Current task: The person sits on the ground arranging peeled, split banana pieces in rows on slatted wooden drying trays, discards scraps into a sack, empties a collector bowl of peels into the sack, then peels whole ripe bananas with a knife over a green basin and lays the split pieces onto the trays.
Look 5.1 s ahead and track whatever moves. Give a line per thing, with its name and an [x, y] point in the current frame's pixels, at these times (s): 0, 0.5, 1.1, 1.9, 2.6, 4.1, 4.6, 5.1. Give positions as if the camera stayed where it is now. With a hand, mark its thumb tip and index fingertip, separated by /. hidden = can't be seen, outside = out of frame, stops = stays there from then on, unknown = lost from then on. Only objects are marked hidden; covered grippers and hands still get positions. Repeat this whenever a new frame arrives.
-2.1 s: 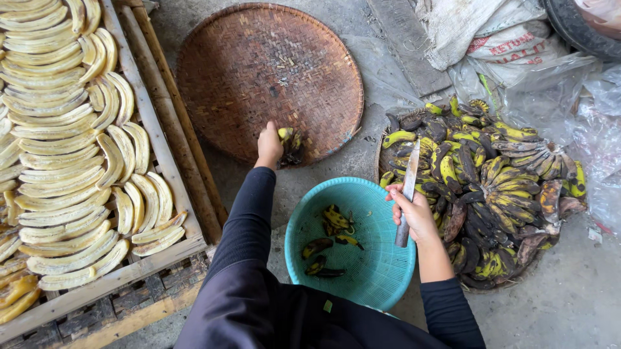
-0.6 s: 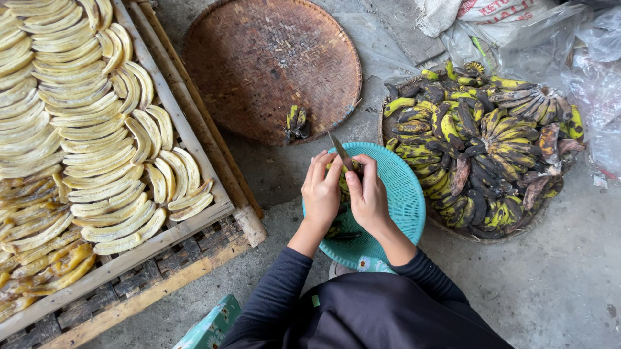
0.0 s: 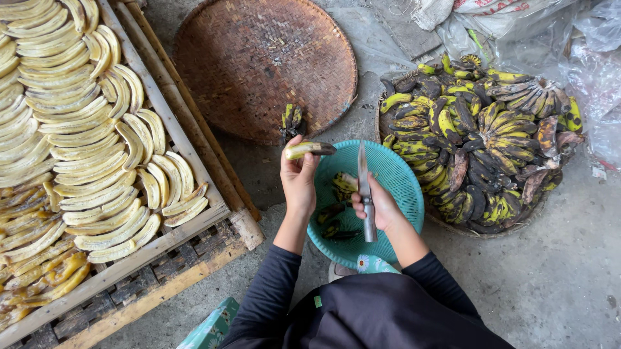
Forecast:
knife with metal handle: [366, 191] [348, 175] [364, 179] [368, 176] [372, 174] [332, 190] [332, 182] [335, 178]
small ripe banana: [309, 149] [328, 160] [336, 167] [341, 171] [347, 180] [328, 172] [334, 172] [337, 170]
left hand: [311, 154]/[302, 138] [334, 166]/[323, 153] [332, 169]/[330, 156] [340, 177]/[341, 170] [343, 173]/[344, 167] [315, 161]/[328, 155] [324, 164]/[332, 154] [327, 163]/[335, 147]
right hand: [369, 172]/[358, 180] [350, 186]/[366, 153] [372, 175]/[360, 169] [349, 178]/[352, 173] [357, 175]/[355, 175] [342, 200]/[336, 172] [345, 193]/[339, 167] [347, 189]/[344, 164]

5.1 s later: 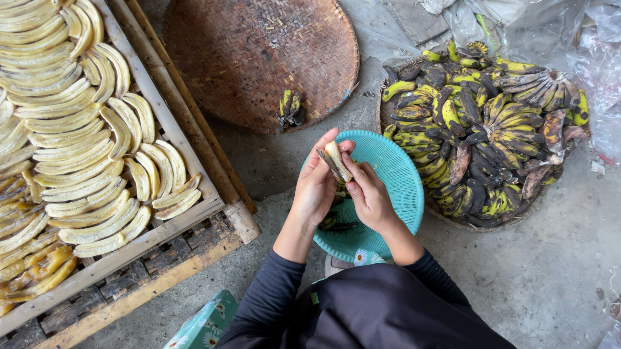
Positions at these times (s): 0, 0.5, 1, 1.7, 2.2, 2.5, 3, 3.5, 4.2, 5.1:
knife with metal handle: [335, 170] [335, 167] [352, 198] [321, 87] [296, 95] stops
small ripe banana: [338, 161] [338, 162] [331, 159] [205, 55] [120, 140] [123, 132] [116, 127] [110, 137] [154, 126] [183, 114]
split banana slice: hidden hidden hidden hidden hidden hidden [162, 153] [162, 167] hidden hidden
left hand: [327, 153]/[335, 137] [328, 153]/[336, 143] [318, 152]/[331, 140] [212, 63]/[210, 45] [137, 144]/[125, 136] [141, 137]/[130, 130] [140, 134]/[118, 127] [128, 139]/[114, 136] [139, 142]/[124, 130] [152, 158]/[153, 148]
right hand: [347, 181]/[344, 155] [346, 180]/[344, 154] [345, 173]/[349, 143] [305, 84]/[324, 56] [223, 77]/[220, 57] [143, 143]/[134, 133] [161, 146]/[167, 143] [152, 164]/[156, 160] [160, 125]/[160, 113] [183, 123]/[185, 118]

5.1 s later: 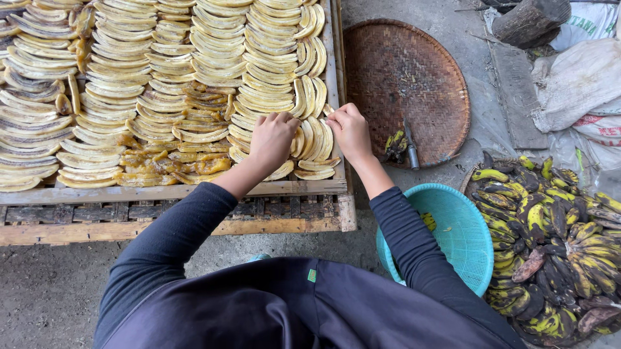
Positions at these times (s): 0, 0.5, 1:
small ripe banana: [331, 114] [324, 138] [324, 138]
left hand: [292, 134]/[296, 127] [283, 128]/[288, 125] [230, 115]/[234, 104]

